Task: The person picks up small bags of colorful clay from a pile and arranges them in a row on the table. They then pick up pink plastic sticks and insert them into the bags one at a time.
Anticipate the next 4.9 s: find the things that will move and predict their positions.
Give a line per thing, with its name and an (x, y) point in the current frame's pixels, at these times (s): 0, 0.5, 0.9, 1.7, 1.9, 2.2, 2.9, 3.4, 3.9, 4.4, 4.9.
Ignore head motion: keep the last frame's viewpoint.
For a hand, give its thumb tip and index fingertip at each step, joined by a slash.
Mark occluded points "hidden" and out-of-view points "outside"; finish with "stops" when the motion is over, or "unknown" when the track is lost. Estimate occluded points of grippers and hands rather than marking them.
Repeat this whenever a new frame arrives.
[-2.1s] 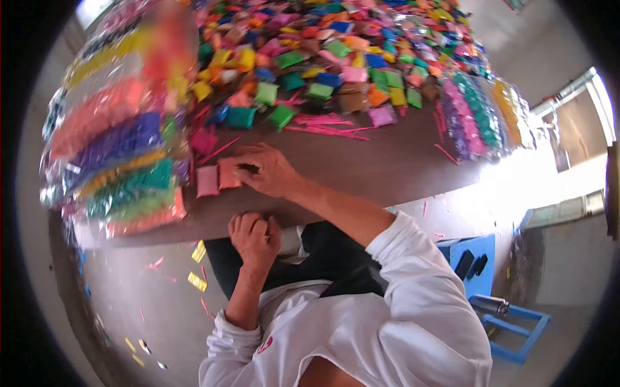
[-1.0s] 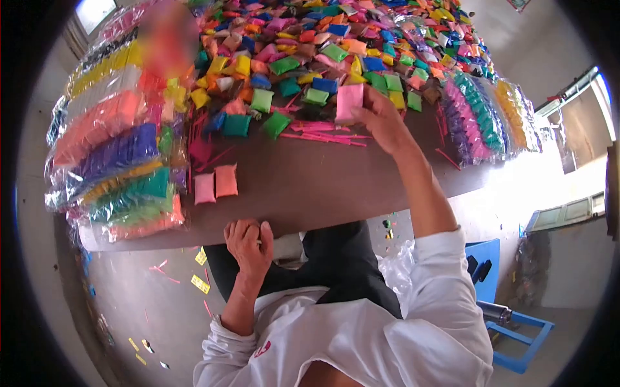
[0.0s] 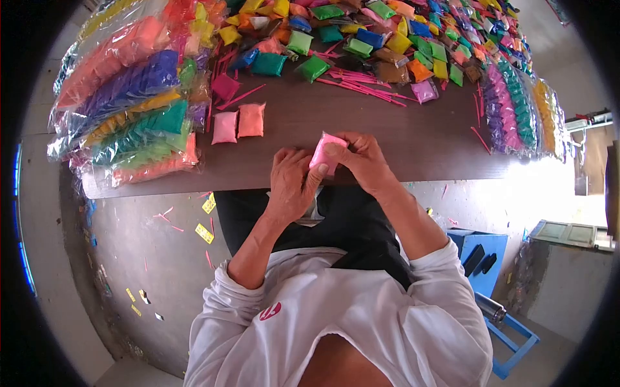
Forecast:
pink clay bag: (327, 153) (324, 151) (293, 106) (283, 119) stops
pink clay bag: hidden hidden hidden hidden hidden hidden (399, 23) (394, 25) (421, 65) (408, 78) (401, 90)
left hand: (328, 164)/(320, 164) (321, 163)/(318, 168) (322, 166)/(310, 177) (323, 171)/(313, 178) (325, 170)/(315, 176) (326, 168)/(317, 177) (333, 153)/(324, 169) (333, 151)/(329, 168) (365, 146)/(354, 163) (407, 83)/(395, 97) (398, 93)/(388, 102)
right hand: (329, 150)/(322, 144) (324, 155)/(318, 144) (304, 113)/(292, 96) (287, 129)/(289, 114) (286, 129)/(288, 115) (293, 123)/(293, 114) (406, 32)/(403, 22) (396, 30)/(398, 22) (429, 69)/(422, 61) (422, 86)/(412, 78) (411, 86)/(409, 83)

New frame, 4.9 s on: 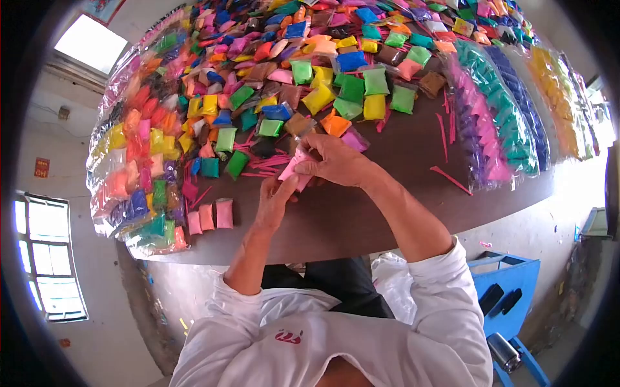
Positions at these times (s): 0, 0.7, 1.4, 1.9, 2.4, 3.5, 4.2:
pink clay bag: (299, 169) (289, 192) (289, 222) (293, 236) (241, 201) (233, 211) (236, 211)
left hand: (292, 177)/(296, 182) (290, 199)/(296, 199) (284, 215)/(294, 217) (282, 216)/(291, 222) (294, 230)/(298, 218) (317, 234)/(320, 213) (310, 231)/(308, 224)
right hand: (298, 167)/(305, 157) (284, 188)/(289, 173) (283, 225)/(292, 222) (292, 241)/(301, 242) (238, 206)/(250, 199) (235, 219)/(227, 196) (240, 220)/(233, 209)

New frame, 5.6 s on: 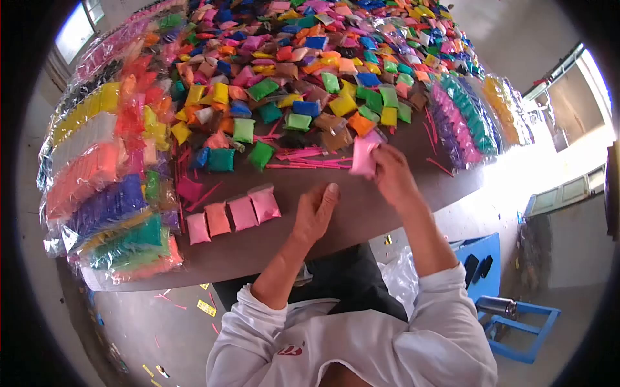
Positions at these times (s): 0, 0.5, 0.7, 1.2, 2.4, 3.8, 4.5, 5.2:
pink clay bag: (365, 155) (351, 191) (350, 183) (354, 189) (354, 195) (288, 194) stops
left hand: (333, 187)/(338, 199) (338, 188)/(340, 195) (345, 192)/(343, 200) (339, 187)/(340, 201) (340, 192)/(343, 201) (352, 219)/(350, 214) (354, 245)/(343, 247) (353, 238)/(343, 243)
right hand: (374, 149)/(367, 148) (351, 187)/(347, 182) (355, 183)/(352, 178) (358, 189)/(352, 183) (362, 193)/(358, 193) (313, 163)/(313, 156) (332, 186)/(332, 178) (348, 82)/(345, 74)

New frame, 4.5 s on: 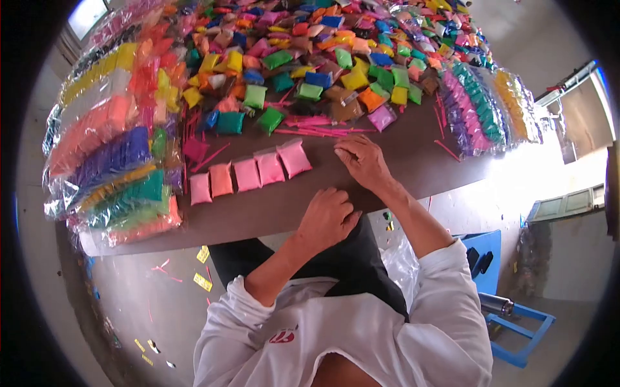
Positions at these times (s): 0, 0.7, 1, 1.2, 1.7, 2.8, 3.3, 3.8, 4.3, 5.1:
pink clay bag: hidden hidden hidden hidden (340, 37) (353, 178) hidden hidden hidden hidden
left hand: (357, 215)/(345, 215) (356, 207)/(346, 210) (355, 205)/(346, 208) (354, 207)/(347, 207) (352, 205)/(345, 207) (355, 198)/(347, 200) (353, 200)/(345, 205) (354, 202)/(349, 202) (350, 203)/(345, 202) (350, 207)/(345, 204)
right hand: (339, 154)/(339, 145) (361, 59)/(359, 52) (398, 57)/(399, 54) (362, 43)/(363, 40) (342, 33)/(345, 34) (359, 170)/(356, 169) (402, 57)/(397, 58) (340, 39)/(338, 31) (278, 53)/(277, 39) (358, 49)/(357, 45)

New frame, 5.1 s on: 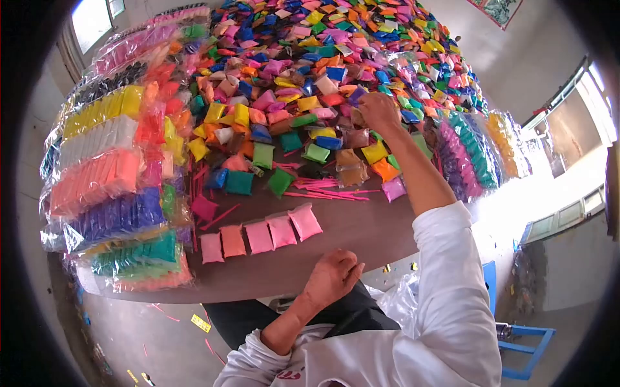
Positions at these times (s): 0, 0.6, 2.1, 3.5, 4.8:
pink clay bag: hidden (340, 97) (330, 214) stops
left hand: (360, 267)/(355, 265) (358, 266)/(353, 266) (363, 267)/(354, 269) (398, 268)/(378, 269) (391, 265)/(386, 264)
right hand: (363, 107)/(362, 103) (343, 98)/(339, 98) (337, 230)/(337, 213) (379, 184)/(363, 209) (241, 85)/(242, 78)

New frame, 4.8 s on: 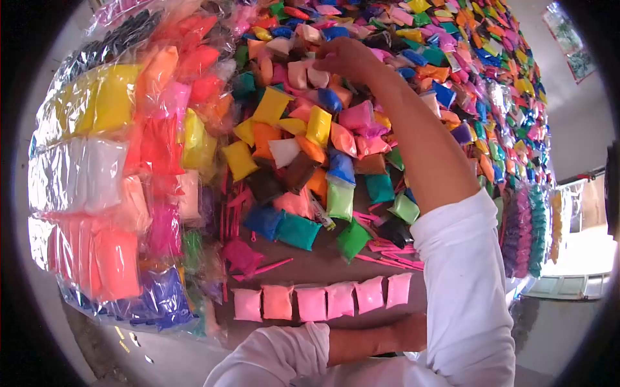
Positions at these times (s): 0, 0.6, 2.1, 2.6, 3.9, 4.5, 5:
pink clay bag: hidden (318, 57) (458, 313) stops
left hand: (432, 341)/(428, 338) (438, 340)/(441, 336) (455, 310)/(445, 318) (451, 317)/(434, 318) (447, 321)/(434, 319) (447, 320)/(432, 320) (450, 325)/(438, 320)
right hand: (318, 70)/(319, 58) (322, 72)/(322, 52) (456, 321)/(454, 314) (462, 315)/(453, 313) (458, 305)/(454, 293) (454, 310)/(452, 302) (456, 309)/(455, 301)

